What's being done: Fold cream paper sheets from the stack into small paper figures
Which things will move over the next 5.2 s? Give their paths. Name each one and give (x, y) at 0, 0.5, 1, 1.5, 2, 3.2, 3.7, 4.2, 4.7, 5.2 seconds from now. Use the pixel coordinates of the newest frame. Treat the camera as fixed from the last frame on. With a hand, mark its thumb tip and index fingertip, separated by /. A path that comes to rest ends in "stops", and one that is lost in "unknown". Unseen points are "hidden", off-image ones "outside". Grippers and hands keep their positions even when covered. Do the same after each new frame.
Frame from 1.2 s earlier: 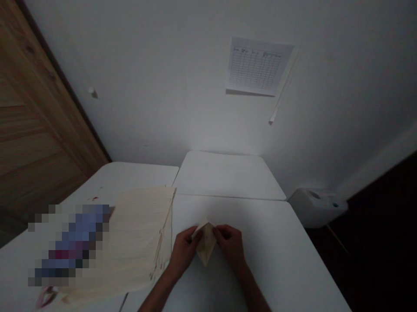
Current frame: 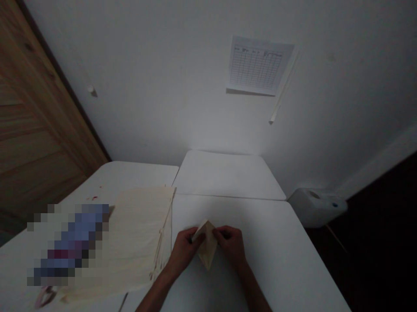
left hand: (207, 235)/(209, 233) (206, 233)/(208, 227) (200, 226)/(201, 214) (204, 227)/(205, 222) (194, 225)/(196, 225) (186, 228)/(187, 226) (187, 233)/(188, 231) (183, 241)/(188, 241) (183, 240)/(189, 247) (185, 239)/(188, 251)
right hand: (213, 230)/(212, 233) (214, 230)/(212, 233) (213, 236)/(212, 240) (214, 241)/(213, 246) (217, 233)/(214, 237) (212, 249)/(212, 246) (216, 244)/(215, 239) (223, 241)/(219, 241) (222, 238)/(223, 251) (221, 237)/(222, 249)

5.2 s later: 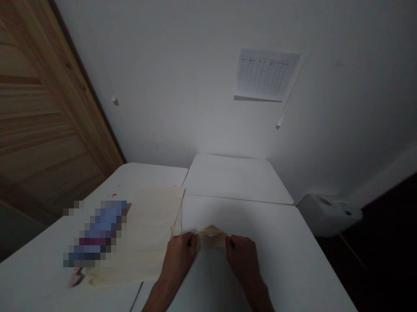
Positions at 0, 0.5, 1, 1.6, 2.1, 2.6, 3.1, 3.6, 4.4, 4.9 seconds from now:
folded cream paper figure: (211, 237) (211, 240) (211, 234) (215, 243) (213, 235) (214, 239) (212, 241) (212, 239) (214, 236) (214, 225)
left hand: (194, 237)/(197, 248) (195, 238)/(192, 250) (200, 234)/(196, 250) (209, 232)/(208, 231) (210, 230)/(208, 241) (213, 232)/(212, 235) (213, 234)/(212, 235) (212, 231)/(211, 231) (209, 231)/(206, 242) (209, 225)/(208, 236)
right hand: (229, 237)/(229, 249) (229, 234)/(228, 244) (227, 226)/(226, 232) (221, 231)/(218, 237) (222, 230)/(221, 232) (220, 235)/(219, 236) (218, 236)/(217, 238) (219, 233)/(218, 237) (223, 233)/(222, 235) (221, 250)/(218, 243)

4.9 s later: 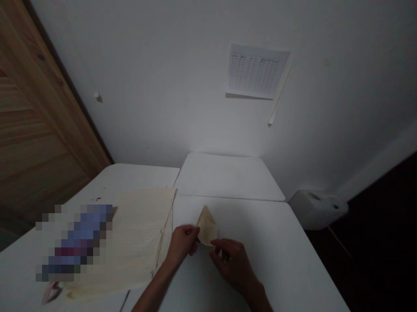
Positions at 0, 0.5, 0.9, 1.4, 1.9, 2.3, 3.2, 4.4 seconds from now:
folded cream paper figure: (207, 226) (230, 210) (239, 203) stops
left hand: (201, 227)/(200, 238) (195, 228)/(195, 229) (163, 250)/(160, 239) (159, 258)/(153, 247) (151, 259)/(152, 263) (147, 261)/(150, 253) (159, 252)/(151, 247) (147, 250)/(145, 252)
right hand: (213, 251)/(210, 245) (234, 225)/(230, 225) (248, 216)/(246, 213) (245, 219)/(245, 214) (240, 228)/(238, 227) (229, 237)/(227, 241) stops

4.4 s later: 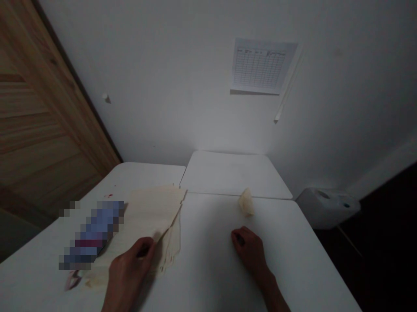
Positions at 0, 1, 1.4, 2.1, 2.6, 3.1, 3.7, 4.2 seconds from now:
cream paper sheet: (142, 232) (145, 234) (164, 235) (205, 245) (214, 250) (210, 245) (212, 241) (217, 243)
left hand: (156, 244)/(154, 246) (171, 227)/(169, 231) (189, 233)/(189, 237) (191, 226)/(188, 217) (197, 216)/(198, 208) (185, 212)/(183, 216) (182, 227)/(179, 233) (190, 232)/(188, 241)
right hand: (235, 234)/(231, 237) (214, 235)/(211, 239) (218, 225)/(215, 230) (230, 224)/(235, 233) (229, 233)/(237, 241) (242, 235)/(240, 231) (246, 235)/(246, 236) (245, 229)/(239, 234)

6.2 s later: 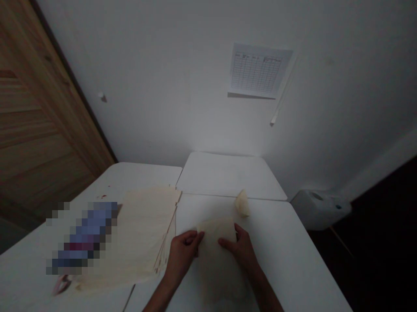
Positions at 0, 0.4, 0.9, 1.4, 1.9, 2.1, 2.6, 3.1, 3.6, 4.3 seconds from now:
left hand: (206, 233)/(204, 241) (205, 234)/(205, 243) (206, 234)/(205, 240) (206, 233)/(205, 241) (205, 233)/(205, 241) (205, 233)/(205, 241) (204, 235)/(204, 244) (203, 235)/(203, 244) (203, 233)/(202, 242) (206, 244)/(204, 255)
right hand: (219, 239)/(224, 227) (223, 234)/(224, 224) (222, 234)/(226, 225) (222, 236)/(226, 226) (222, 236)/(226, 225) (221, 236)/(226, 225) (224, 230)/(223, 229) (230, 228)/(227, 231) (229, 228)/(227, 235) (232, 224)/(230, 229)

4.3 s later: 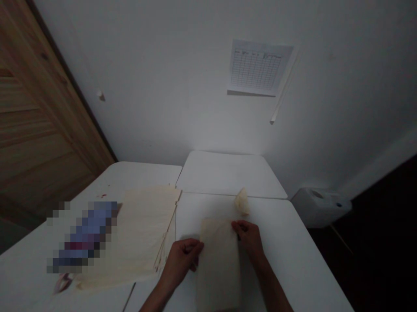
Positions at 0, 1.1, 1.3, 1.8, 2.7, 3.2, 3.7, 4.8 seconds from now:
cream paper sheet: (218, 262) (216, 264) (216, 264) (217, 265) (215, 260) (216, 260) (214, 258) (215, 254)
left hand: (205, 243)/(204, 253) (202, 230)/(202, 237) (202, 230)/(202, 238) (203, 231)/(203, 238) (203, 226)/(202, 230) (205, 235)/(211, 237) (202, 241)/(209, 233) (199, 260)/(207, 229)
right hand: (232, 222)/(230, 227) (229, 226)/(227, 230) (230, 226)/(228, 231) (226, 230)/(227, 237) (231, 227)/(231, 228) (231, 228)/(228, 229) (233, 236)/(229, 226) (234, 255)/(230, 239)

